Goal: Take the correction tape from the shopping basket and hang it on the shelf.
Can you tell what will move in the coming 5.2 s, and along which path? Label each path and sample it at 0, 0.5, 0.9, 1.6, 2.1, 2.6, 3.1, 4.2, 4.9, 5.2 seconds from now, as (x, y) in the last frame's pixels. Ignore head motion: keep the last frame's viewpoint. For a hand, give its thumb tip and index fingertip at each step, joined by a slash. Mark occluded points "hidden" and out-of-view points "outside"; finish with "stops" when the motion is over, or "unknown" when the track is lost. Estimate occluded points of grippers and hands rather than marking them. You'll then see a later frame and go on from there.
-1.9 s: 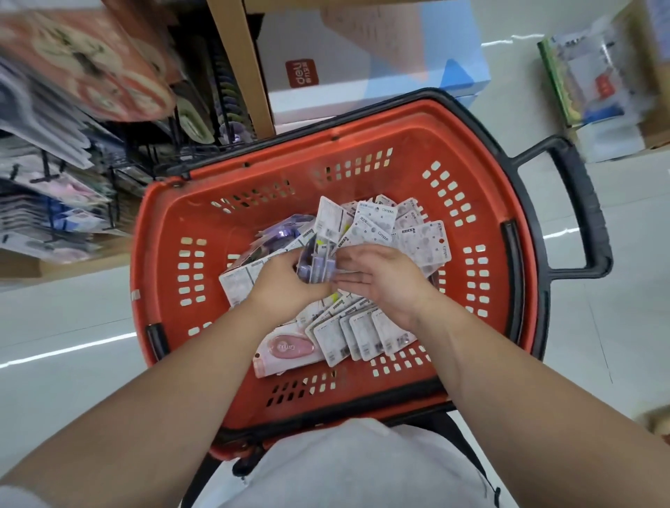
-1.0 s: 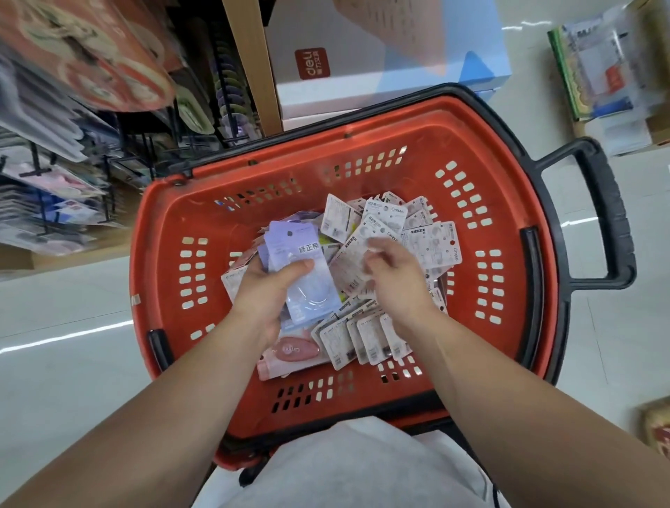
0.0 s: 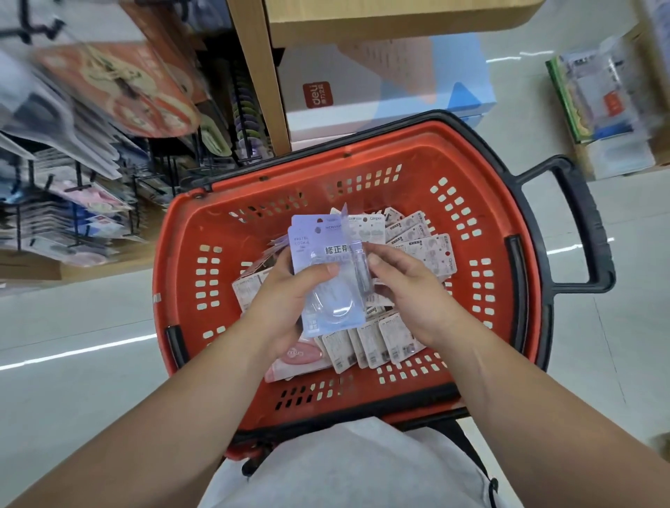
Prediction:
bunch of purple correction tape packs: (326, 274) (298, 277) (285, 273) (266, 279) (277, 278) (292, 278) (286, 283) outside hidden hidden
purple correction tape pack: (359, 262) (345, 267) (293, 270) (273, 277) (284, 276) hidden hidden hidden hidden hidden
purple correction tape pack: hidden hidden (361, 245) (370, 228) (326, 265) (302, 275) (295, 279) outside hidden hidden
purple correction tape pack: hidden hidden hidden hidden hidden (400, 247) (393, 243) outside hidden hidden
left hand: (339, 275)/(333, 247) (313, 257)/(297, 251) (309, 263)/(300, 250) (289, 271)/(272, 255) (295, 251)/(296, 246) (317, 273)/(296, 256) (309, 278)/(285, 259) outside unknown
right hand: (367, 259)/(355, 251) (356, 260)/(343, 261) (305, 269)/(304, 282) (373, 246)/(376, 248) (339, 275)/(335, 261) (371, 246)/(408, 237) (388, 255)/(399, 244) (56, 370)/(44, 344) outside unknown

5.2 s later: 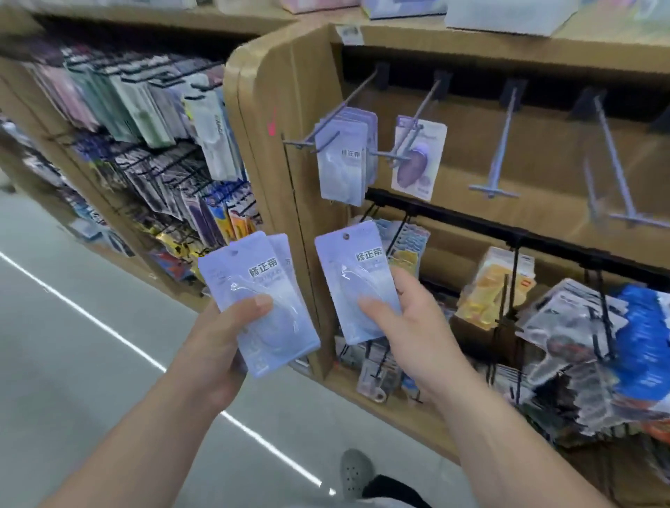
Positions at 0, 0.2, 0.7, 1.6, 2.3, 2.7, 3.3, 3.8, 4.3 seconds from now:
bunch of purple correction tape packs: (267, 304) (251, 259) (237, 217) (233, 209) (240, 211) (244, 213) (249, 211) (250, 223) (244, 215)
purple correction tape pack: (260, 305) (243, 250) (213, 197) (199, 187) (211, 190) (223, 199) (223, 193) (257, 192) (268, 192)
purple correction tape pack: (358, 282) (331, 213) (300, 194) (293, 184) (295, 188) (305, 182) (273, 128) stops
left hand: (269, 308)/(278, 278) (258, 261)/(261, 239) (234, 228)/(257, 208) (219, 211)/(262, 196) (233, 221)/(268, 196) (244, 218)/(272, 194) (242, 213)/(276, 194) (263, 218)/(283, 204) (255, 224)/(265, 191)
right hand: (363, 295)/(360, 278) (339, 231)/(338, 218) (313, 224)/(317, 203) (309, 210)/(316, 197) (309, 213)/(319, 203) (315, 203)/(321, 199) (267, 188)/(291, 190) (278, 218)/(295, 208) (291, 219)/(307, 211)

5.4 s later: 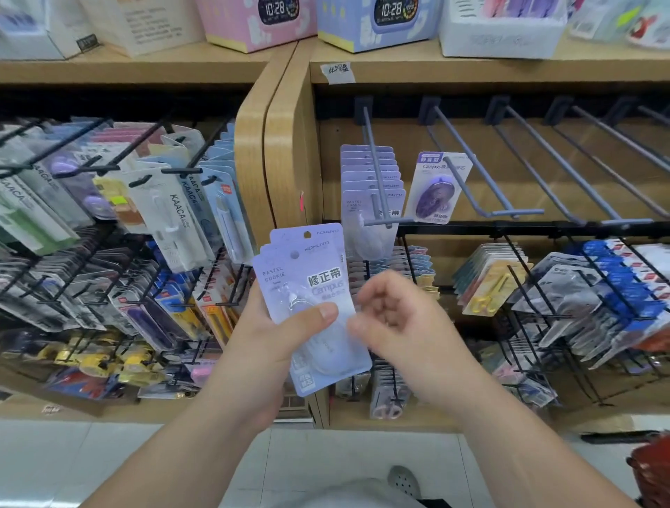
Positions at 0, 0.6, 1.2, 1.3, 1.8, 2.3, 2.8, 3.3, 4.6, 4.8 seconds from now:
bunch of purple correction tape packs: (313, 307) (313, 317) (300, 309) (300, 308) (306, 302) (324, 300) (312, 303) (304, 302) (315, 313) (324, 316)
purple correction tape pack: (313, 317) (376, 295) (380, 272) (379, 270) (372, 226) (373, 220) (373, 220) hidden hidden hidden
purple correction tape pack: hidden (313, 317) (298, 310) (299, 309) (307, 305) (329, 307) (359, 306) (380, 277) (379, 217) (379, 217)
purple correction tape pack: hidden hidden hidden hidden hidden hidden (310, 295) (303, 296) (358, 305) (366, 303)
left hand: (336, 320)/(318, 273) (321, 307)/(320, 279) (304, 297)/(299, 263) (304, 294)/(300, 262) (306, 291)/(306, 256) (340, 295)/(322, 264) (327, 298)/(325, 267) (300, 296)/(297, 268) (361, 311)/(328, 270) (349, 307)/(336, 276)
right hand: (342, 321)/(353, 307) (373, 306)/(374, 283) (379, 283)/(384, 264) (377, 277)/(381, 259) (366, 241)/(371, 234) (326, 332)/(355, 307) (359, 319)/(361, 290) (383, 284)/(380, 264) (361, 300)/(359, 284) (377, 301)/(368, 284)

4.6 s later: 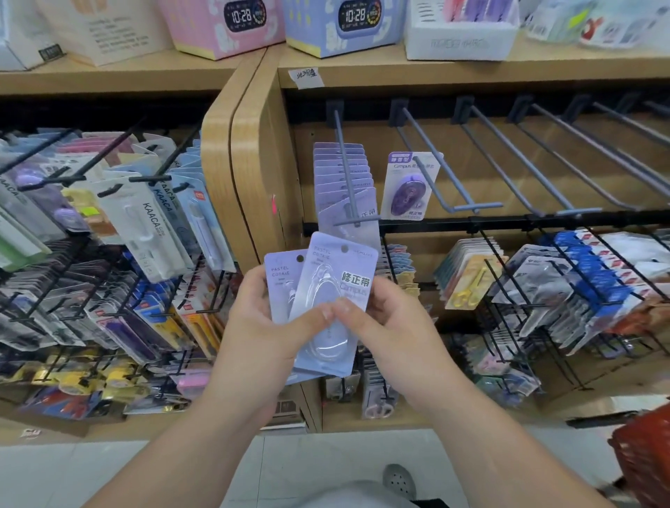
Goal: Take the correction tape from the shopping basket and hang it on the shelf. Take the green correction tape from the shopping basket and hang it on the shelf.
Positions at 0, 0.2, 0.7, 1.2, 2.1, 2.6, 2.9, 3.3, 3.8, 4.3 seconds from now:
bunch of purple correction tape packs: (293, 314) (302, 317) (265, 302) (316, 281) (336, 268) (342, 245) (348, 246) (336, 241) hidden hidden
purple correction tape pack: (333, 304) (342, 302) (353, 269) (372, 255) (378, 251) (357, 241) (361, 241) hidden hidden hidden
left hand: (335, 310)/(303, 271) (324, 306)/(311, 277) (252, 294)/(263, 273) (300, 285)/(313, 272) (322, 272)/(330, 261) (328, 254)/(332, 253) (337, 261)/(337, 266) (446, 361)/(425, 346) outside outside
right hand: (335, 298)/(333, 283) (352, 299)/(343, 283) (358, 268)/(350, 252) (382, 267)/(386, 260) (392, 281)/(395, 269) (370, 264)/(359, 260) (387, 271)/(374, 262) (543, 376)/(546, 365) outside outside

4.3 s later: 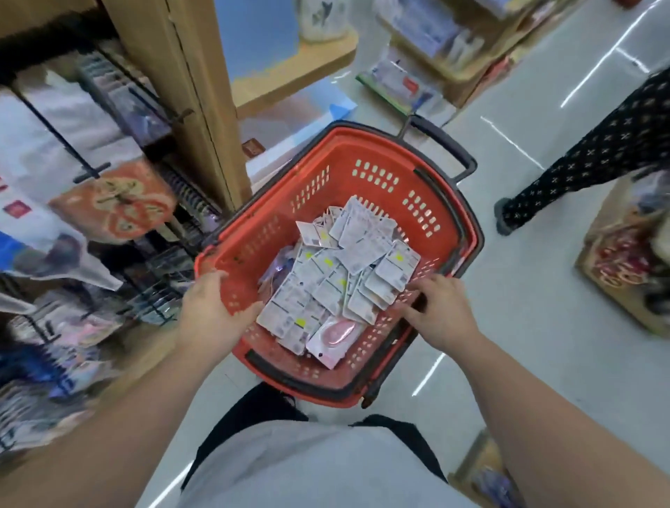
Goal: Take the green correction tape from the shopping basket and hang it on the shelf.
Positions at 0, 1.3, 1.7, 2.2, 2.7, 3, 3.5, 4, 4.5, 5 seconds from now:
bunch of green correction tape packs: (375, 288) (391, 275) (398, 268) (373, 253) (331, 279) (330, 262) (347, 259) (314, 278) (320, 275) (312, 283)
green correction tape pack: hidden hidden hidden (354, 223) (354, 223) (354, 223) (354, 223) (346, 224) (332, 263) (304, 296)
green correction tape pack: hidden hidden hidden hidden hidden (391, 217) (391, 217) (391, 217) (391, 217) (372, 236)
left hand: (263, 305)/(226, 281) (402, 267)/(357, 273) (406, 276)/(381, 273) (372, 270)/(362, 269) (326, 267)/(321, 260) (317, 252)/(316, 247) (345, 233)/(344, 251) (312, 275)/(302, 268) (319, 269)/(309, 254) (317, 270)/(300, 264)
right hand: (394, 304)/(407, 292) (429, 253)/(435, 244) (431, 252)/(434, 245) (416, 246)/(415, 222) (355, 248)/(357, 245) (339, 259)/(329, 255) (354, 251)/(334, 238) (365, 234)/(355, 216) (342, 248)/(342, 244) (358, 243)/(370, 227)

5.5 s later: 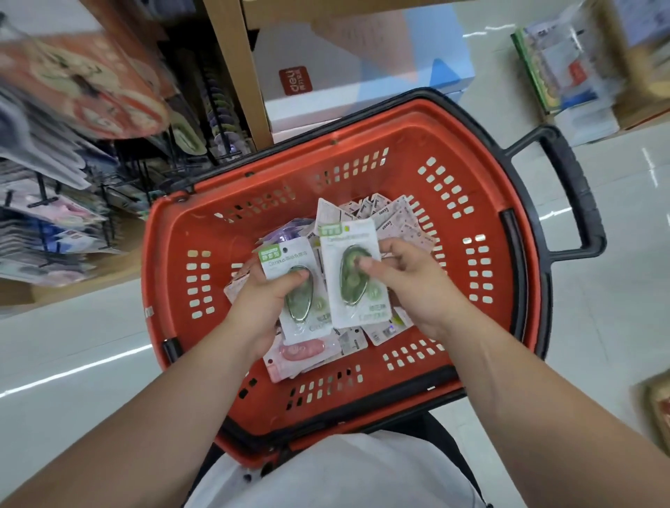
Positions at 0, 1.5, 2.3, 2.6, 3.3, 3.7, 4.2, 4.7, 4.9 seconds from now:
bunch of green correction tape packs: (294, 290) (285, 301) (263, 298) (284, 294) (262, 281) (263, 288) (233, 302) outside outside
green correction tape pack: (355, 273) (294, 297) (272, 294) (291, 294) (272, 276) (271, 285) (239, 311) outside outside
purple correction tape pack: hidden (388, 264) (372, 272) (339, 288) (304, 268) (305, 281) (285, 306) outside outside
purple correction tape pack: hidden hidden hidden (405, 241) (395, 237) (386, 233) (339, 279) (151, 346) outside
left hand: (312, 273)/(303, 254) (307, 281)/(298, 265) (288, 288)/(273, 266) (313, 285)/(304, 258) (292, 265)/(282, 247) (295, 277)/(278, 254) (277, 288)/(253, 260) (6, 447)/outside outside
right hand: (361, 266)/(361, 258) (304, 286)/(304, 272) (378, 254)/(370, 255) (347, 264)/(335, 257) (375, 254)/(420, 242) (400, 258)/(391, 257) (362, 282)/(347, 280) (175, 366)/(150, 334) outside

